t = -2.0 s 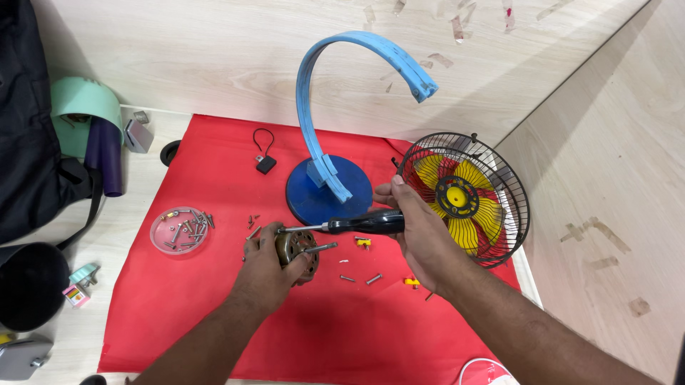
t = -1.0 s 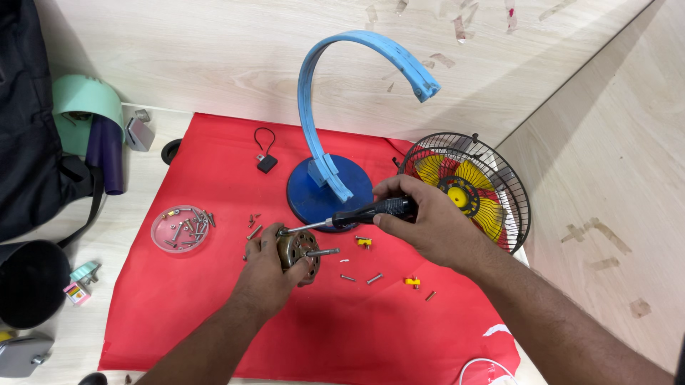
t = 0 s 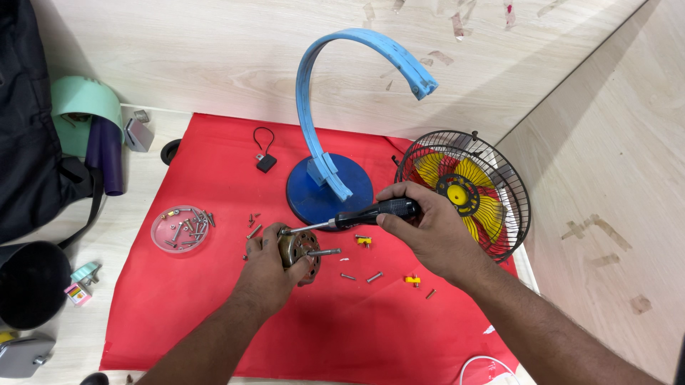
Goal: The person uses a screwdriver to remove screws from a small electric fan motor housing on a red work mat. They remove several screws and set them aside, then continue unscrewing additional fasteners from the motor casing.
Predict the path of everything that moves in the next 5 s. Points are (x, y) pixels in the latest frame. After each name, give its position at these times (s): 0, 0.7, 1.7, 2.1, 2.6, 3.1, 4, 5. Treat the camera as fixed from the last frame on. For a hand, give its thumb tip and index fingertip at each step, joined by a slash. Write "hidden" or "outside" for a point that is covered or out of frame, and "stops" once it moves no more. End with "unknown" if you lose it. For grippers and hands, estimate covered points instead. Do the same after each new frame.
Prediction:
black-handled screwdriver: (355, 218) (358, 214) (353, 223) (356, 230) (366, 239) (360, 240) (363, 242) (363, 235)
brass-colored fan motor: (299, 256) (298, 254) (297, 259) (297, 261) (300, 278) (296, 281) (300, 284) (299, 269)
left hand: (308, 263)/(280, 226) (308, 261)/(276, 226) (308, 266)/(280, 229) (307, 270)/(282, 234) (315, 289)/(289, 250) (311, 290)/(286, 252) (317, 291)/(287, 256) (311, 274)/(284, 237)
right hand: (379, 220)/(377, 206) (383, 216)/(383, 202) (381, 206)/(381, 215) (386, 213)/(386, 229) (395, 223)/(395, 232) (389, 226)/(388, 232) stops

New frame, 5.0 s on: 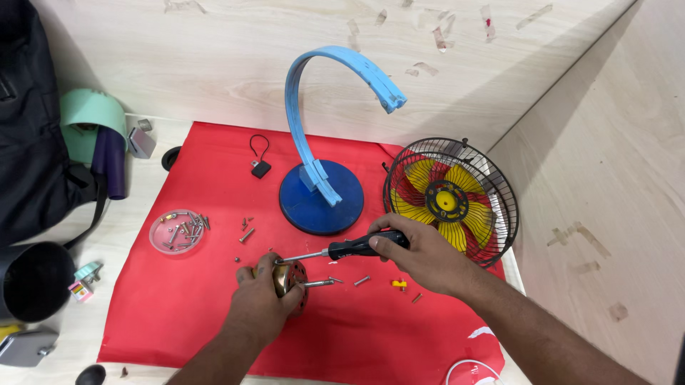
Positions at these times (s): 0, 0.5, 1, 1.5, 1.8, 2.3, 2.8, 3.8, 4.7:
left hand: (300, 289)/(271, 254) (311, 294)/(278, 261) (305, 293)/(277, 259) (303, 297)/(276, 265) (303, 298)/(276, 263) (301, 301)/(271, 268) (301, 304)/(276, 267) (305, 298)/(277, 260) (305, 296)/(277, 260)
right hand: (373, 243)/(369, 240) (387, 244)/(380, 242) (384, 248)/(378, 247) (385, 243)/(378, 249) (386, 243)/(379, 249) (384, 253)/(377, 250) (385, 247)/(376, 251) (380, 254)/(375, 249) (380, 239)/(377, 253)

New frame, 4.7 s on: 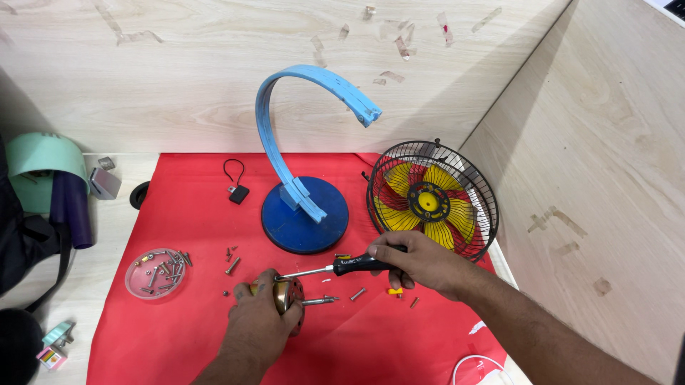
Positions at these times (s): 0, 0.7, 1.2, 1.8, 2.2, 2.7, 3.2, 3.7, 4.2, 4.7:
left hand: (300, 307)/(271, 272) (299, 311)/(271, 275) (299, 310)/(270, 273) (298, 310)/(268, 273) (291, 321)/(283, 289) (298, 308)/(255, 281) (299, 309)/(254, 281) (300, 307)/(256, 278) (301, 306)/(269, 270) (298, 304)/(265, 270)
right hand: (372, 248)/(370, 261) (370, 241)/(365, 240) (369, 242)/(368, 255) (368, 252)/(362, 242) (368, 234)/(370, 258) (368, 238)/(365, 256) (366, 263)/(360, 254) (370, 244)/(365, 241) (373, 231)/(374, 258) (372, 228)/(366, 255)

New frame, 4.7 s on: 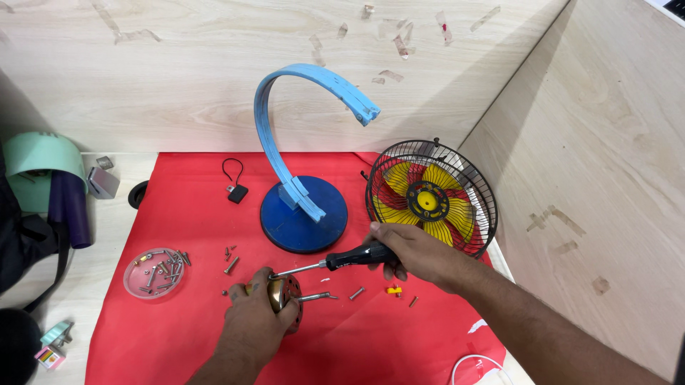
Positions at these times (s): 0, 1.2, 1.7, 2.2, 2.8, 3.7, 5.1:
right hand: (371, 227)/(365, 254) (379, 221)/(368, 210) (370, 241)/(382, 262) (377, 224)/(366, 241) (372, 218)/(372, 248) (369, 242)/(362, 227) (363, 228)/(371, 252)

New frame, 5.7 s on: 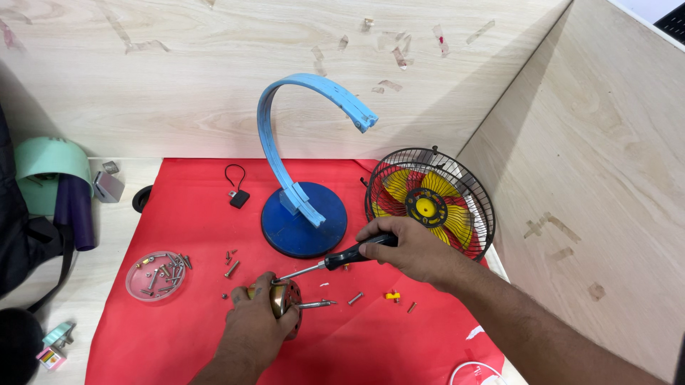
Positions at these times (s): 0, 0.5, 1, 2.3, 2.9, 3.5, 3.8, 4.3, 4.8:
right hand: (363, 252)/(360, 247) (362, 247)/(360, 228) (360, 245)/(359, 244) (366, 254)/(363, 239) (364, 243)/(363, 225) (365, 225)/(369, 250) (361, 236)/(362, 247) (358, 241)/(357, 249) (361, 258)/(356, 248)

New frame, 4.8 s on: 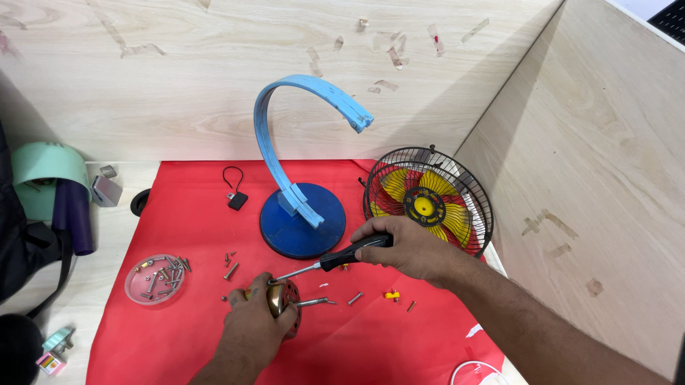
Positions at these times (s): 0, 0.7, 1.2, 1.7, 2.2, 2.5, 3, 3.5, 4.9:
left hand: (296, 309)/(265, 274) (297, 308)/(254, 275) (298, 311)/(255, 284) (298, 310)/(257, 284) (298, 309)/(249, 279) stops
right hand: (359, 258)/(354, 248) (362, 237)/(362, 255) (359, 243)/(360, 255) (361, 251)/(355, 245) (361, 258)/(357, 252) (362, 238)/(361, 254) (362, 262)/(356, 251) (363, 254)/(358, 239) (361, 263)/(359, 249)

